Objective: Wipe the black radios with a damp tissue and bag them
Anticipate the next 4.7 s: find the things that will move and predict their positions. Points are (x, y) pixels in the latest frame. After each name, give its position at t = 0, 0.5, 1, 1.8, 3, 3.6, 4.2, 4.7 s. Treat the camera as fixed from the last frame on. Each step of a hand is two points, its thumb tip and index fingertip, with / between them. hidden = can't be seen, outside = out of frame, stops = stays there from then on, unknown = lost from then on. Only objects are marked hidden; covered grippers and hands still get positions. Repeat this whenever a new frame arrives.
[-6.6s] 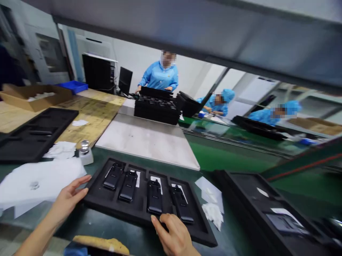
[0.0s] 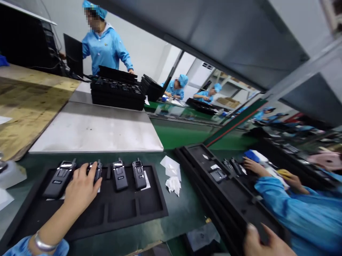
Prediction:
white wiping tissue: (172, 169) (172, 169) (172, 171) (145, 160) (121, 167) (101, 163) (87, 169) (96, 170)
left hand: (101, 176)/(98, 163) (138, 192)/(141, 175) (152, 209)/(152, 187) (150, 208)/(150, 189) (130, 210)/(130, 194) (119, 211)/(119, 192) (108, 213)/(107, 194) (109, 213)/(108, 196)
right hand: (242, 217)/(246, 214) (180, 185)/(179, 182) (173, 171)/(172, 168) (147, 163)/(142, 163) (125, 162)/(117, 167) (108, 160)/(100, 166) (98, 165)/(89, 172) (103, 166)/(94, 173)

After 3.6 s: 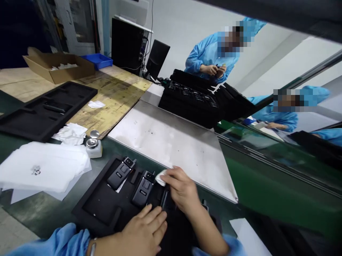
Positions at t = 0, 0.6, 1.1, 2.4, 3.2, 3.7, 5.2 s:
white wiping tissue: (161, 178) (144, 174) (152, 180) (111, 175) (143, 193) (136, 191) (209, 245)
left hand: (162, 248)/(166, 222) (150, 239)/(152, 212) (151, 240)/(152, 215) (112, 205)/(118, 191) (129, 229)/(134, 212) (137, 234)/(143, 218) outside
right hand: (169, 179)/(159, 180) (155, 176)/(145, 178) (160, 181)/(149, 183) (118, 178)/(108, 176) (152, 198)/(140, 194) (149, 199)/(138, 194) (219, 245)/(203, 234)

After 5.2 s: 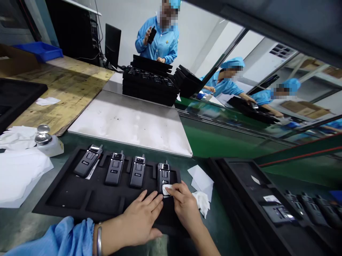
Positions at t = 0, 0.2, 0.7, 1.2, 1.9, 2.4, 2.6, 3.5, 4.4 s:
white wiping tissue: (167, 190) (164, 179) (164, 198) (142, 205) (123, 203) (119, 204) (118, 203) (114, 210) (117, 214)
left hand: (165, 234)/(165, 202) (162, 234)/(164, 202) (161, 203)/(159, 200) (140, 196)/(136, 203) (119, 197)/(124, 192) (109, 197)/(115, 200) (105, 196)/(112, 194) (112, 193)/(112, 195) (105, 215)/(99, 172)
right hand: (173, 187)/(163, 185) (175, 185)/(164, 182) (166, 201)/(164, 191) (148, 199)/(147, 195) (129, 196)/(130, 192) (133, 193)/(135, 191) (133, 192)/(135, 191) (124, 209)/(127, 203) (133, 217)/(141, 203)

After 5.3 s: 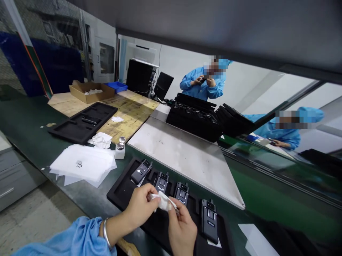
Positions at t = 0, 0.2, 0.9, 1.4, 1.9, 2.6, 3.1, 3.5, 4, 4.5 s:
white wiping tissue: (164, 202) (159, 198) (126, 177) (120, 146) (120, 146) (145, 162) (143, 158) (157, 168) (166, 174) (170, 177)
left hand: (159, 199)/(159, 198) (152, 203)/(162, 201) (124, 174)/(125, 165) (131, 193)/(133, 192) (133, 194)/(132, 191) (137, 201)/(142, 181) (137, 200)/(143, 180) (137, 197)/(142, 180) (161, 217)/(168, 195) (159, 213)/(169, 195)
right hand: (168, 205)/(169, 199) (158, 202)/(159, 193) (128, 182)/(126, 176) (124, 148)/(116, 148) (123, 146)/(116, 147) (150, 161)/(142, 162) (156, 158)/(147, 160) (166, 167)/(158, 170) (173, 176)/(165, 177) (177, 178)/(169, 180)

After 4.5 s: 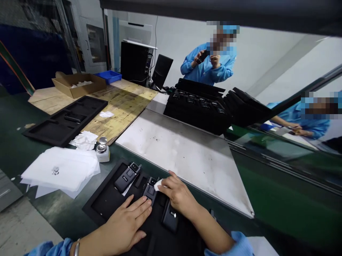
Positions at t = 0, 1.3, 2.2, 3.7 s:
white wiping tissue: (158, 185) (221, 214) (241, 249) (163, 211)
left hand: (141, 230)/(154, 209) outside/(199, 252) outside outside/(166, 241)
right hand: (165, 186)/(157, 188) (233, 218)/(217, 214) outside/(240, 247) (173, 219)/(161, 211)

